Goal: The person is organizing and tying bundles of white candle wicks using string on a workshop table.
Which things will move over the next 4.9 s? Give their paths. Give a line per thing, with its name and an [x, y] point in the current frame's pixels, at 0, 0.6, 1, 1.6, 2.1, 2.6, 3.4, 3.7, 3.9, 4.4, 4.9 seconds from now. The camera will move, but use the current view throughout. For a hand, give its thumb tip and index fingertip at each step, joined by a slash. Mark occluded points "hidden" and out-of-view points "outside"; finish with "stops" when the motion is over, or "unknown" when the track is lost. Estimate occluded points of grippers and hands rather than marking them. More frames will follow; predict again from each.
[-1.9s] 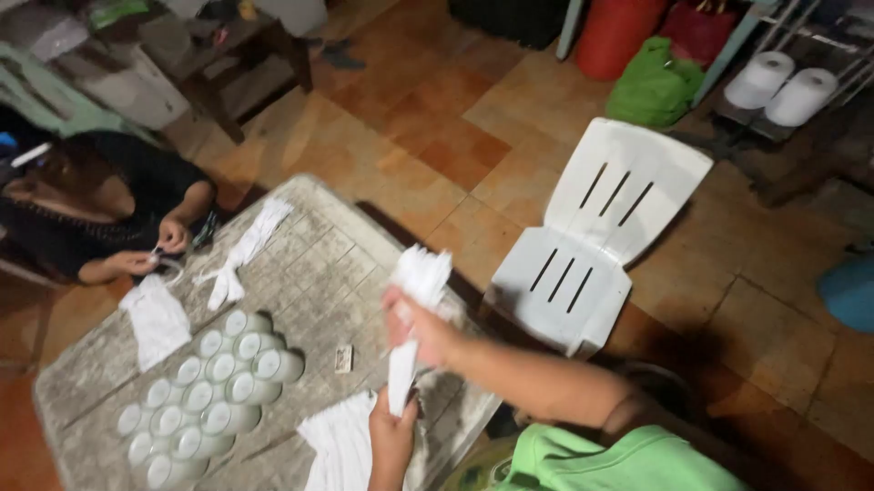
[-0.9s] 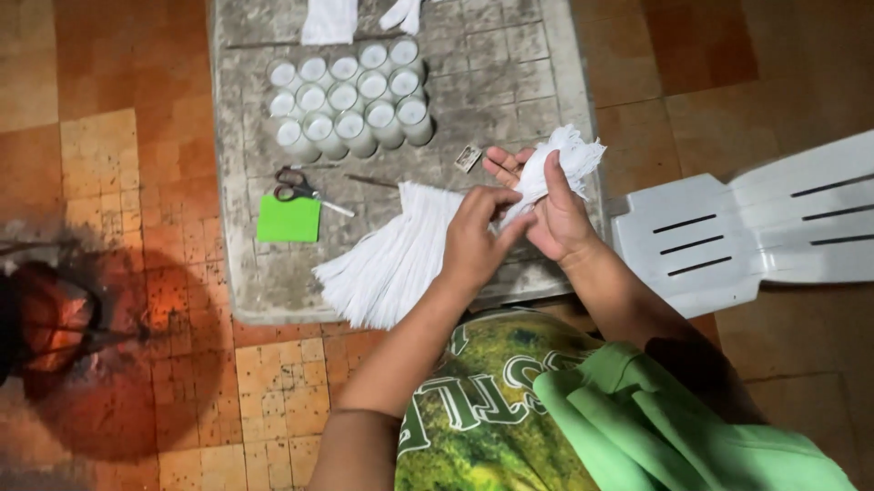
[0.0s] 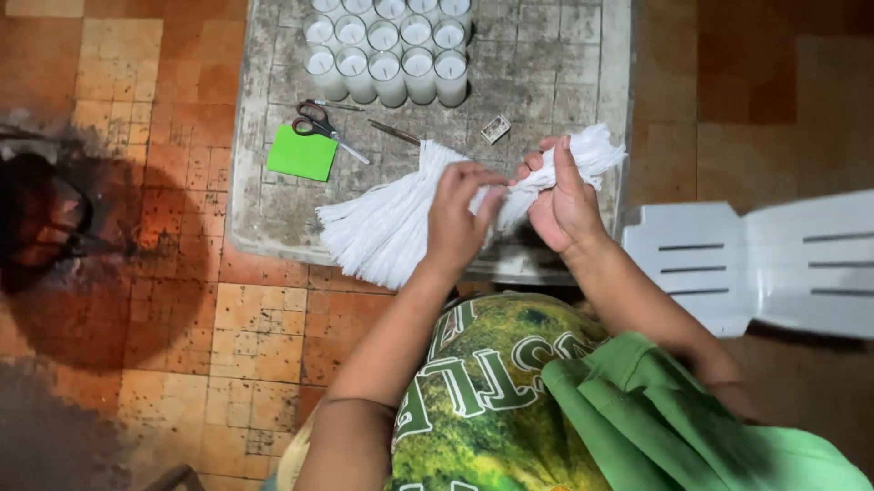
tied bundle of white wicks: [553, 173] [615, 156] [627, 153] [601, 184] [565, 197] [566, 203] [572, 203] [574, 196] [579, 193] [571, 189] [557, 212]
left hand: [502, 188]/[500, 179] [503, 169]/[506, 173] [550, 201]/[547, 198] [551, 208]/[551, 207] [547, 230]/[545, 231] [513, 248]/[504, 215] [549, 212]/[545, 197] [560, 219]/[555, 214] [558, 209]/[558, 202] [581, 216]/[575, 212] [554, 223]/[551, 220]
right hand: [566, 139]/[543, 147] [635, 117]/[612, 134] [631, 129]/[604, 148] [592, 163]/[578, 183] [538, 221]/[537, 218] [534, 173]/[523, 181] [567, 158]/[513, 167] [562, 161]/[518, 175] [567, 149]/[524, 167] [561, 153]/[532, 166] [556, 219]/[547, 204]

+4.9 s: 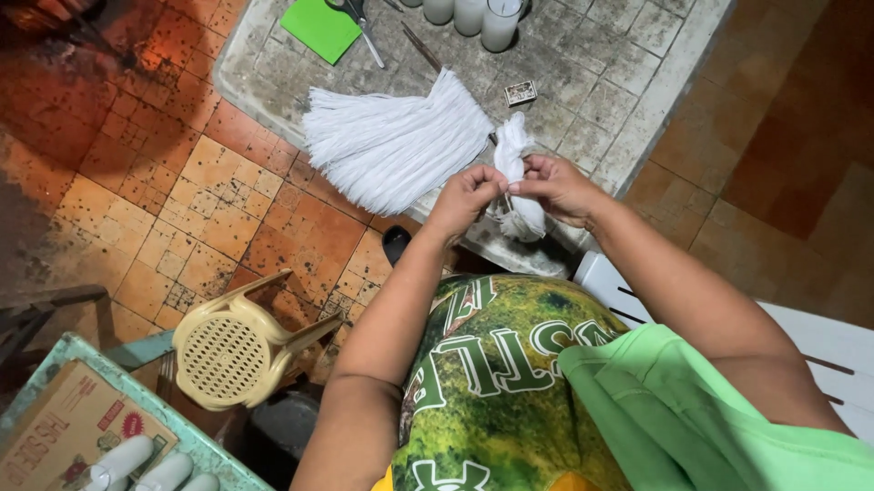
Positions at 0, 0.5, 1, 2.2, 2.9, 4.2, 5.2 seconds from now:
tied bundle of white wicks: [516, 177] [518, 170] [530, 158] [537, 165] [527, 141] [516, 190] [564, 210]
left hand: [507, 184]/[506, 182] [492, 186]/[490, 180] [507, 191]/[507, 193] [504, 181]/[507, 189] [495, 188]/[491, 188] [514, 170]/[526, 178] [518, 203]/[516, 192]
right hand: [512, 184]/[513, 167] [514, 176]/[507, 158] [532, 170]/[533, 140] [530, 164]/[538, 144] [525, 159]/[533, 137] [540, 203]/[544, 182] [566, 190]/[569, 191]

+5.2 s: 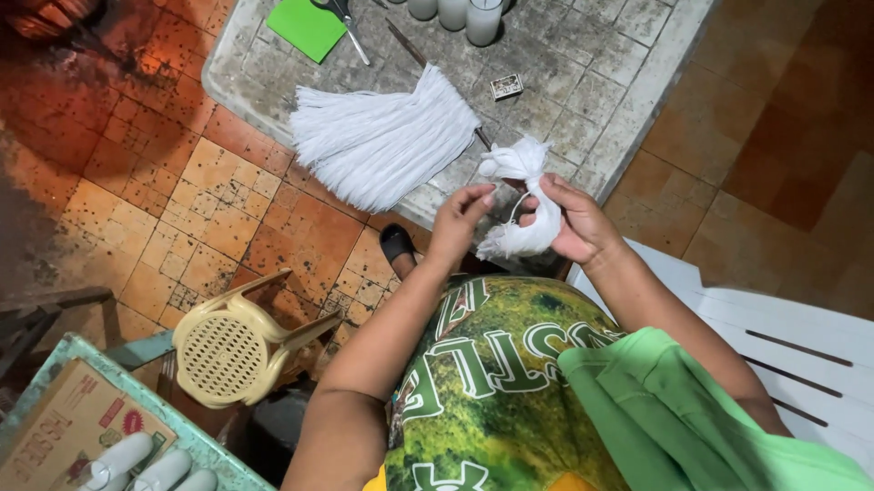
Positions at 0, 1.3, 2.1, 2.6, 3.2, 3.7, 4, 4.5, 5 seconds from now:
tied bundle of white wicks: [538, 202] [541, 209] [560, 204] [561, 204] [551, 206] [544, 210] [543, 214] [511, 236] [512, 228]
left hand: [494, 196]/[493, 186] [545, 213]/[539, 205] [530, 192]/[516, 184] [502, 185]/[512, 183] [517, 193]/[507, 181] [511, 210]/[517, 203] [528, 218]/[526, 213] [508, 197]/[503, 205] [498, 201]/[495, 192]
right hand: [540, 182]/[543, 183] [542, 183]/[532, 188] [556, 171]/[538, 180] [551, 173]/[533, 178] [541, 178]/[524, 186] [541, 178]/[525, 189] [541, 184]/[535, 189] [507, 198]/[504, 188] [513, 181]/[510, 173]

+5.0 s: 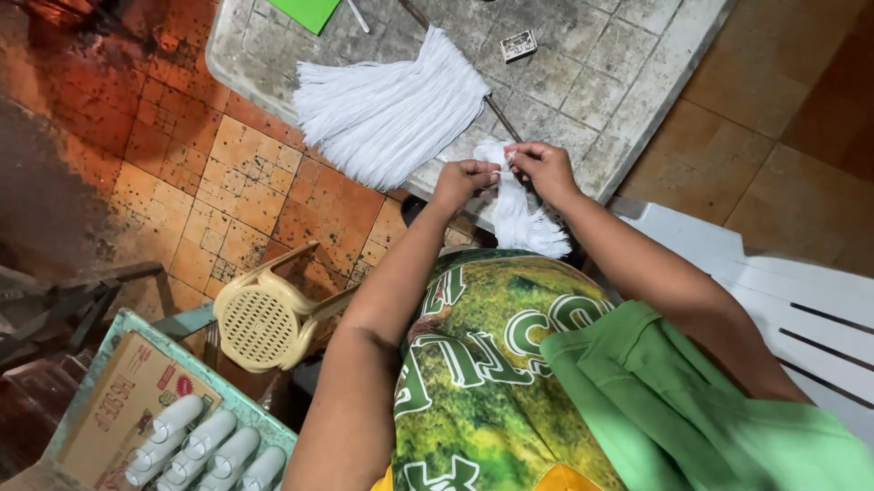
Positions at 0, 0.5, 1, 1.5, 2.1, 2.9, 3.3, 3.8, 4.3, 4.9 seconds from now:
tied bundle of white wicks: [513, 207] [513, 202] [513, 202] [514, 199] [511, 197] [507, 204] [501, 208] [498, 224] stops
left hand: [497, 179]/[496, 169] [490, 176]/[496, 169] [493, 163]/[491, 160] [496, 160]/[495, 163] [451, 173]/[450, 176] [493, 158]/[489, 152] [487, 158]/[485, 163] [486, 160]/[482, 165] [484, 183]/[483, 187] [488, 185]/[486, 182]
right hand: [512, 158]/[509, 149] [509, 145]/[509, 145] [506, 169]/[503, 163] [518, 149]/[514, 142] [536, 168]/[535, 166] [501, 153]/[506, 152] [494, 183]/[495, 145] [481, 193]/[482, 187] [498, 181]/[500, 177] [498, 194]/[501, 190]

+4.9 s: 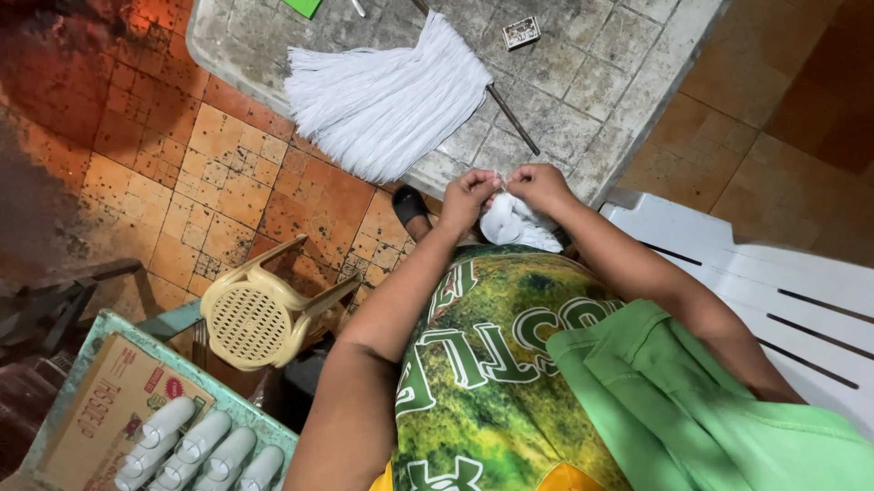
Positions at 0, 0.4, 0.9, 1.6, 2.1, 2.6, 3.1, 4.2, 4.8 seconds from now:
tied bundle of white wicks: [511, 220] [507, 222] [507, 216] [507, 203] [518, 192] [534, 204] [530, 176] [501, 169] [492, 171]
left hand: [497, 180]/[494, 177] [498, 188]/[494, 183] [495, 181]/[497, 178] [485, 167]/[486, 166] [537, 193]/[523, 182] [528, 239]/[528, 216] [474, 220]/[474, 200] [455, 185]/[461, 164] [451, 178]/[454, 162]
right hand: [506, 188]/[508, 185] [508, 190]/[506, 187] [509, 172]/[507, 170] [519, 164]/[525, 167] [511, 193]/[515, 182] [559, 212]/[554, 198] [603, 173]/[588, 152] [486, 28]/outside [505, 67]/[504, 56]

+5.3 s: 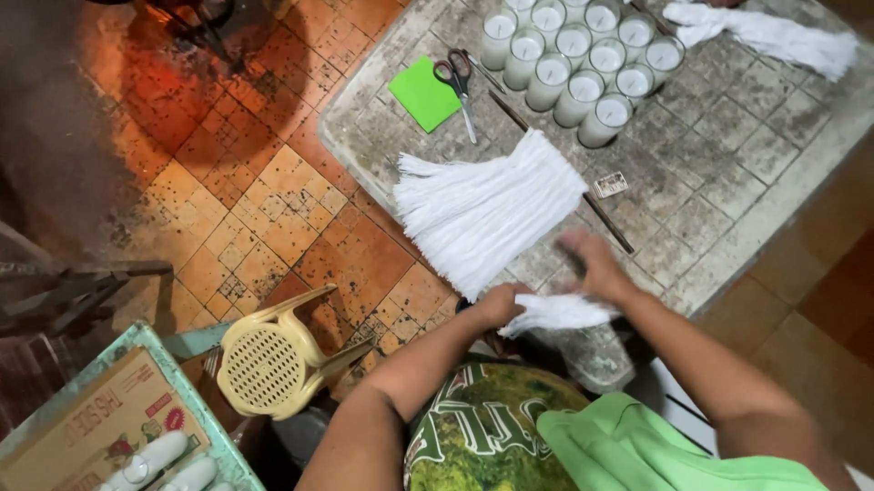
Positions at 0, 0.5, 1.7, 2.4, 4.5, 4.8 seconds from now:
tied bundle of white wicks: [557, 312] [557, 292] [563, 273] stops
left hand: [528, 308]/[534, 294] [508, 286]/[521, 275] [407, 345]/[412, 331] [503, 357]/[481, 366] unknown
right hand: [561, 285]/[564, 239] [614, 316]/[613, 292] [643, 430]/[655, 416] [639, 412]/[636, 404] [639, 246]/[645, 220] [652, 255]/[651, 225]

